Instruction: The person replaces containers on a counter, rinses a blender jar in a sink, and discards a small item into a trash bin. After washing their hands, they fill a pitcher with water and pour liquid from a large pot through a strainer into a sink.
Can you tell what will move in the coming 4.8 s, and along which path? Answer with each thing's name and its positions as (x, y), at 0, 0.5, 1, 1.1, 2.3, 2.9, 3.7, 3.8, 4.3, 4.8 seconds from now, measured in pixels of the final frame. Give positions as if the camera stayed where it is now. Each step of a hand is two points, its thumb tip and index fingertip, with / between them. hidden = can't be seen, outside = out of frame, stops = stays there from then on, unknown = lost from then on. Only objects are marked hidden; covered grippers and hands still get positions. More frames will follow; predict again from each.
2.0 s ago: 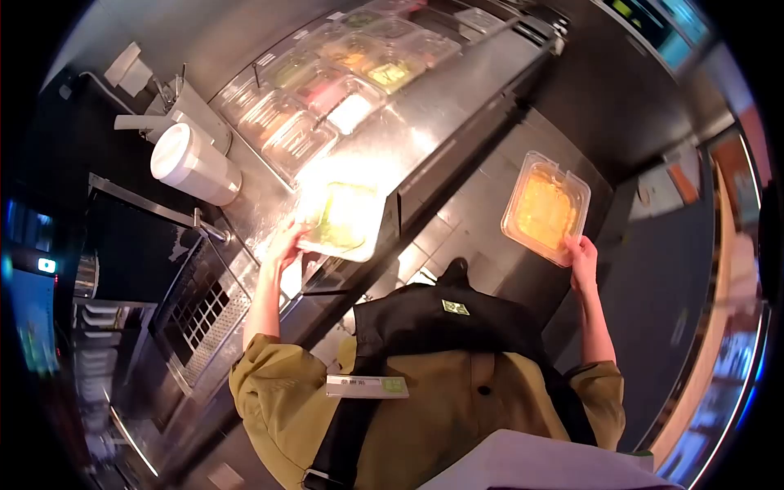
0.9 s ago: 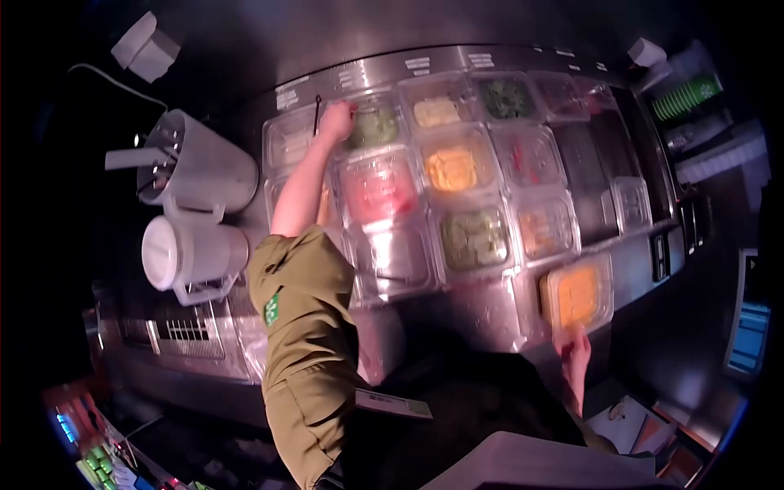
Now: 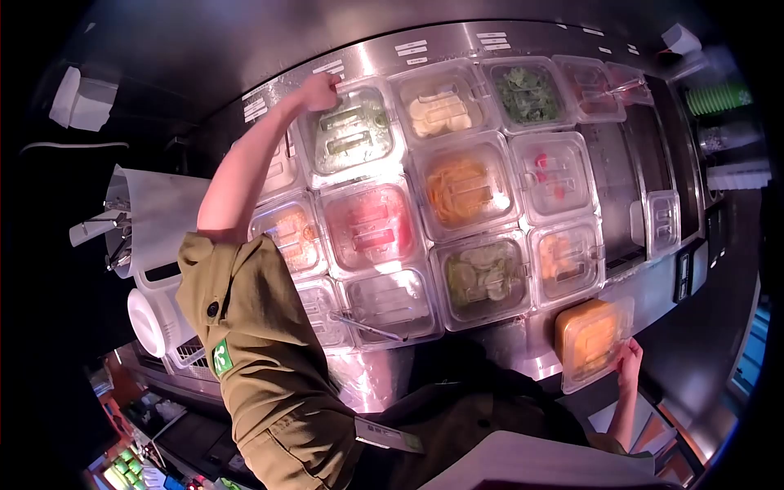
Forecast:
clear lidded container of orange puree: (593, 341) (585, 289) (362, 121) (351, 121) hidden (362, 113) (354, 127) (354, 128) (352, 142) (352, 142)
large clear lidded container of green fruit pieces: (350, 131) (282, 160) (268, 409) (275, 418) hidden (405, 385) stops
left hand: (331, 101)/(334, 97) (222, 130)/(206, 122) (219, 400)/(207, 401) (228, 411)/(216, 411) unknown
right hand: (623, 345)/(619, 346) (630, 311)/(623, 316) (406, 136)/(410, 148) (385, 134)/(393, 143) unknown

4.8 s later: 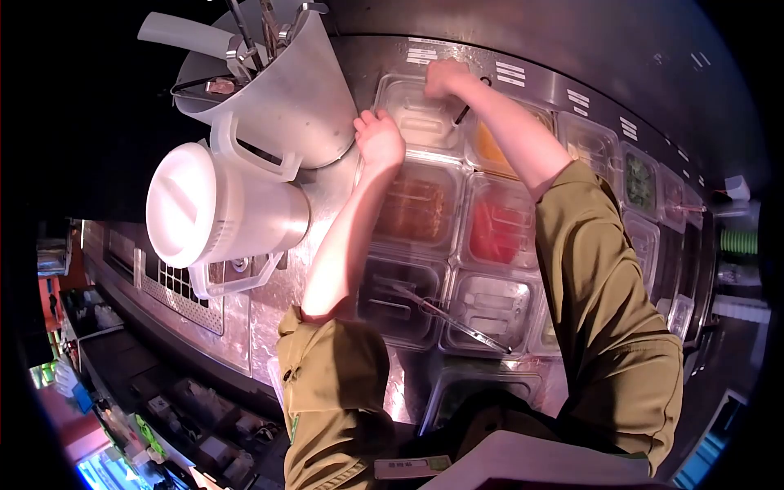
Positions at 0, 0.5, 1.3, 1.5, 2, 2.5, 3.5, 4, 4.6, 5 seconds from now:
large clear lidded container of green fruit pieces: (478, 392) (478, 392) (478, 392) (478, 392) (478, 392) (473, 407) (426, 95) (422, 114) stops
clear lidded container of white contents with a black spoon: (420, 116) (422, 112) (592, 116) (673, 201) (675, 253) (650, 280) (653, 320) stops
left hand: (386, 128)/(379, 118) (384, 125)/(372, 103) (583, 104)/(555, 55) (677, 259)/(660, 206) (417, 443)/(397, 423) (442, 442)/(437, 435) (383, 118)/(379, 120) (388, 122)/(385, 132) (277, 398)/(275, 390) (315, 438)/(311, 431)
right hand: (433, 89)/(436, 78) (440, 78)/(439, 71) (615, 66)/(601, 57) (708, 178)/(703, 173) (694, 243)/(699, 243) (664, 261)/(664, 260) (669, 316)/(673, 300) (657, 315)/(660, 298) (631, 317)/(631, 299) (645, 355)/(648, 341)

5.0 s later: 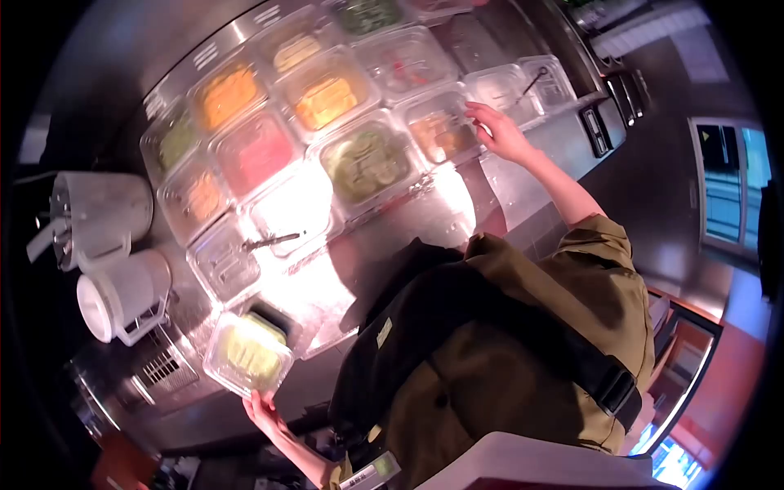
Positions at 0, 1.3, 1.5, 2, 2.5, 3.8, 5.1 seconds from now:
small clear lidded container of green puree: (249, 353) (486, 32) (479, 38) (479, 37) (479, 39) (479, 39) hidden
left hand: (253, 391)/(252, 388) (477, 43)/(475, 48) (473, 50)/(467, 63) (480, 52)/(465, 52) (532, 104)/(524, 78) (532, 113)/(524, 90) (355, 407)/(351, 405)
right hand: (484, 128)/(471, 114) (512, 26)/(511, 34) (502, 34)/(505, 39) (504, 38)/(506, 34) (547, 59)/(542, 53) (567, 100)/(567, 82) (261, 394)/(243, 396)

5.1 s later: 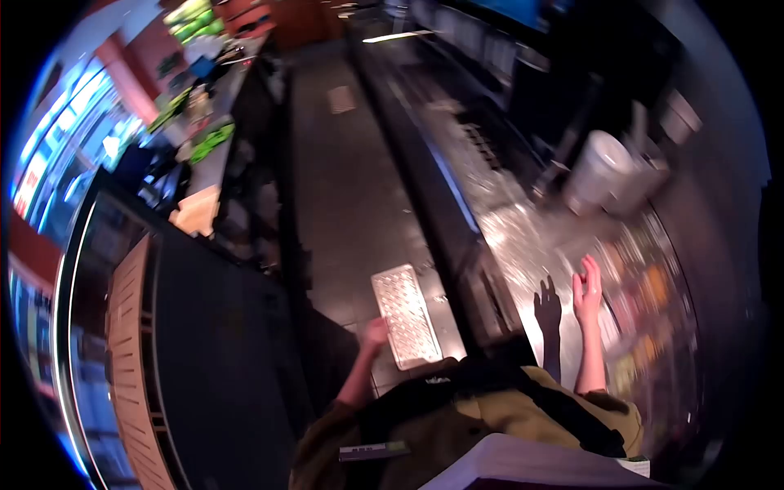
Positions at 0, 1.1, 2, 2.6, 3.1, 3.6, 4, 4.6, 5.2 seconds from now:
clear blender jar: hidden (354, 12) (382, 15) (393, 21) stops
left hand: (384, 328)/(385, 324) (287, 121)/(289, 124) (380, 30)/(382, 32) (390, 40)/(390, 44) (390, 36)/(391, 39) (393, 25)/(397, 28) (385, 33)/(389, 34) (388, 30)/(392, 32) (389, 26)/(395, 25)
right hand: (583, 278)/(590, 264) (346, 57)/(349, 59) (398, 29)/(398, 30) (399, 31)/(402, 33) (410, 19)/(413, 21) (411, 19)/(412, 21) (410, 20)/(413, 21) (399, 29)/(395, 31) (410, 21)/(413, 22)

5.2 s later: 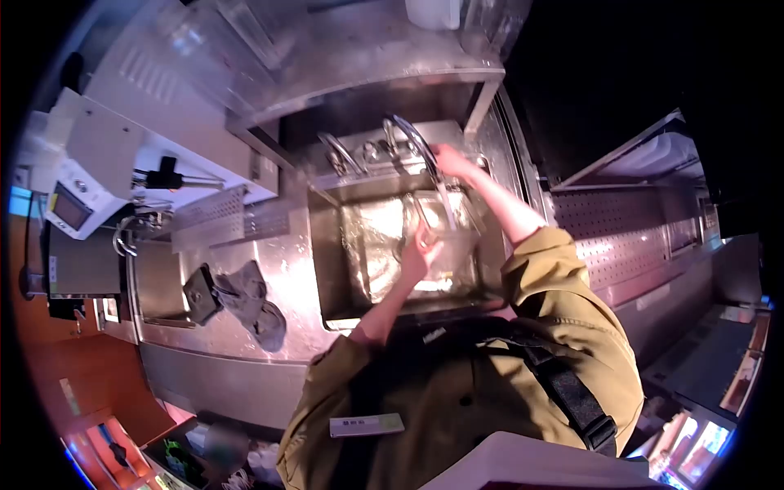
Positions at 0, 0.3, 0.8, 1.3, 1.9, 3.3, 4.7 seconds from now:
clear blender jar: (439, 233) (400, 256) (349, 275) (301, 96) (236, 85) hidden hidden
black square blender lid: (201, 294) (201, 294) (201, 294) (201, 294) (201, 294) (450, 212) hidden
chrome faucet handle: (431, 152) (415, 146) (415, 146) (415, 146) (415, 146) (411, 136) hidden
left hand: (442, 245)/(423, 221) (455, 271)/(449, 257) (427, 282)/(417, 256) (208, 20)/(199, 24) (219, 252)/(217, 247) (425, 190)/(422, 178) (341, 343)/(333, 327)
right hand: (428, 160)/(423, 152) (445, 182)/(436, 171) (530, 239)/(524, 222) (563, 267)/(560, 251) (537, 245)/(535, 227) (421, 155)/(409, 136) (420, 279)/(421, 264)

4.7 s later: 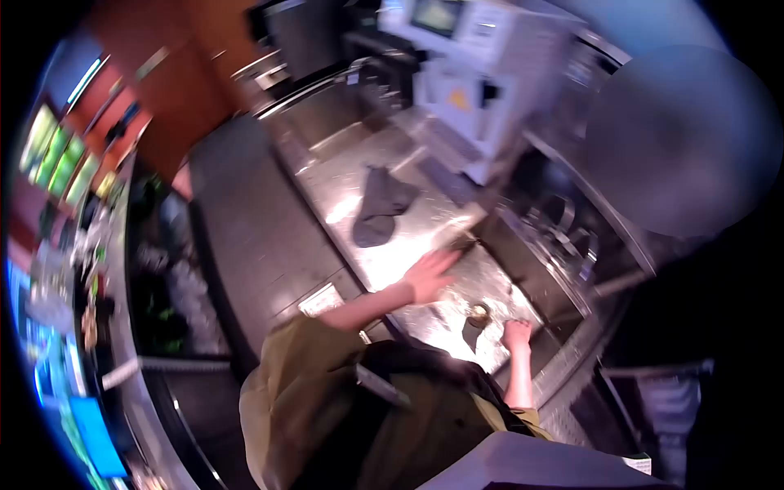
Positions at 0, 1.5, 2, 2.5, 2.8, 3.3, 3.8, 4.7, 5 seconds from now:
left hand: (444, 290)/(458, 276) (160, 175)/(161, 177) (205, 110)/(204, 113) (257, 55)/(256, 56) (298, 30)/(299, 32) (342, 23)/(342, 24) (433, 11)/(436, 13) (547, 22)/(550, 24) (566, 37)/(568, 40)
right hand: (498, 325)/(506, 320) (184, 122)/(185, 122) (201, 38)/(205, 32) (251, 3)/outside outside outside outside (546, 33)/(549, 37) (589, 46)/(590, 49)

